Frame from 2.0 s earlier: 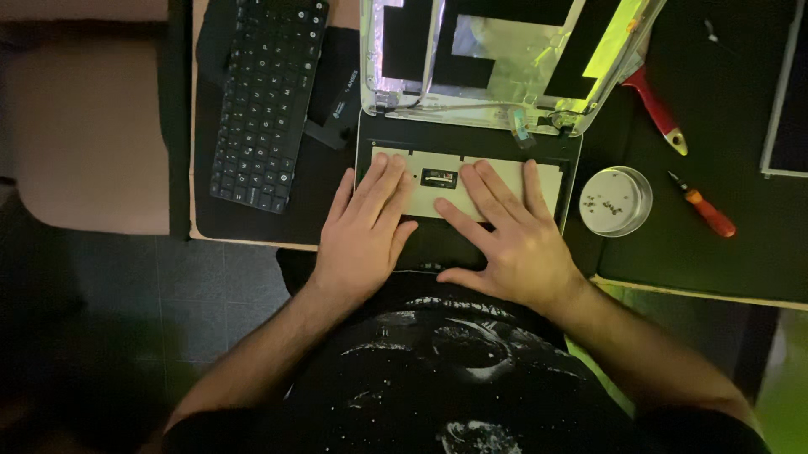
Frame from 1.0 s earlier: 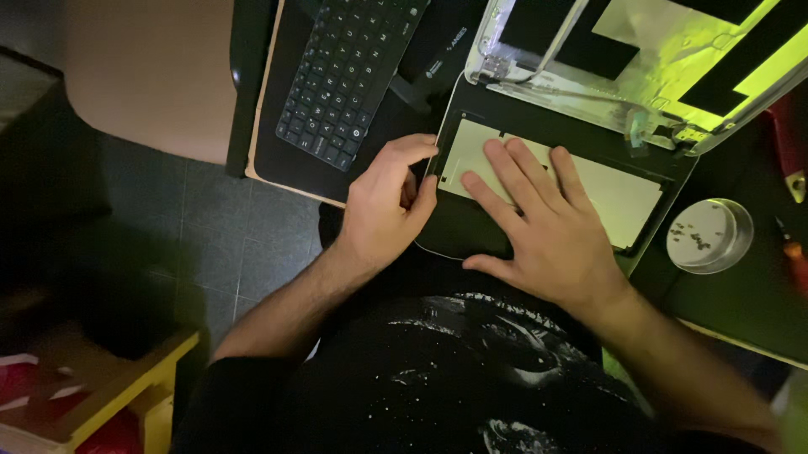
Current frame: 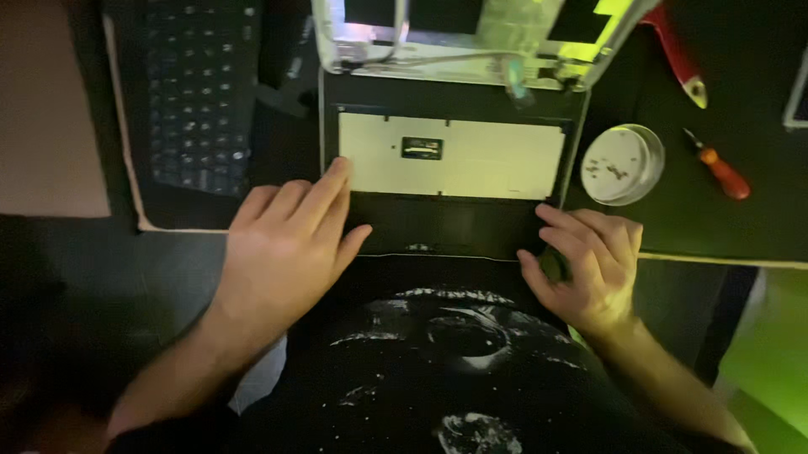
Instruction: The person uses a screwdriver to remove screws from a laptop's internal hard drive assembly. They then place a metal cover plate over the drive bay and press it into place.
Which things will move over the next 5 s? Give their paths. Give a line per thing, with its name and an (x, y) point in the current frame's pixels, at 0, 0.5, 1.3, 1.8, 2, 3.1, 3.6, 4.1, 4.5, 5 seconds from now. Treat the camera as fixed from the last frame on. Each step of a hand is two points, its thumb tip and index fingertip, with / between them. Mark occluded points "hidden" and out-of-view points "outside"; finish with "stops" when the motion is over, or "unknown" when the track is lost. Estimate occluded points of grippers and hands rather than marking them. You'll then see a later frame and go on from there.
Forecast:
black laptop keyboard: (205, 82) (205, 82) (205, 82) (205, 82) (205, 82) (205, 82) (205, 82) (205, 82) (209, 44) (363, 141)
left hand: (361, 224)/(343, 184) (373, 217)/(368, 185) (408, 144)/(404, 157) (405, 142)/(410, 153) (413, 137)/(411, 153) (392, 150)/(400, 148) (397, 146)/(404, 146) (365, 144)/(361, 147) (261, 143)/(134, 68) (330, 226)/(290, 188)
right hand: (524, 242)/(544, 234) (523, 260)/(556, 242) (451, 210)/(469, 174) (452, 207)/(467, 174) (453, 207)/(466, 174) (452, 201)/(467, 173) (454, 199)/(468, 173) (455, 203)/(465, 172) (456, 205)/(467, 172) (493, 227)/(514, 150)

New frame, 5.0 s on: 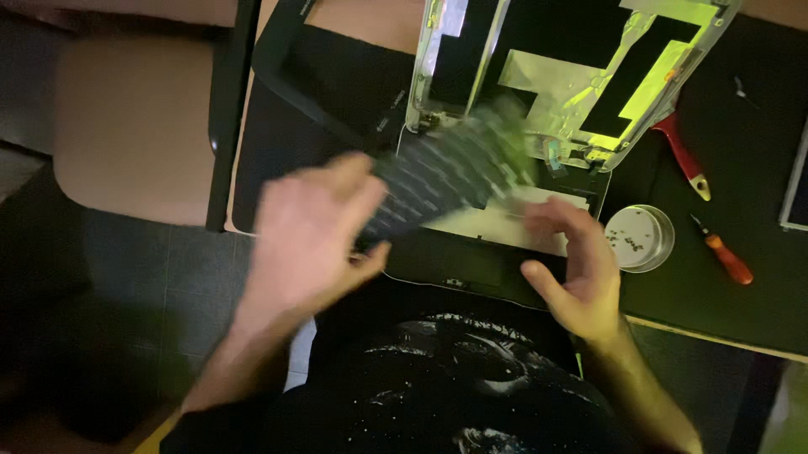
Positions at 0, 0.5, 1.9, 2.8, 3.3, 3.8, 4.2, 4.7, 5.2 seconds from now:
black laptop keyboard: (429, 179) (485, 272) (482, 259) (466, 246) (465, 246) (465, 242) stops
left hand: (389, 242)/(367, 205) (423, 245)/(433, 249) (475, 256)/(464, 246) (454, 204)/(449, 205) (453, 201)/(443, 208) (454, 201)/(443, 205) (455, 205)/(447, 207) (462, 239)/(458, 210) (467, 243)/(460, 205)
right hand: (527, 265)/(551, 204) (567, 303)/(587, 296) (483, 256)/(490, 242) (469, 234)/(471, 212) (470, 237)/(469, 211) (482, 225)/(469, 207) stops

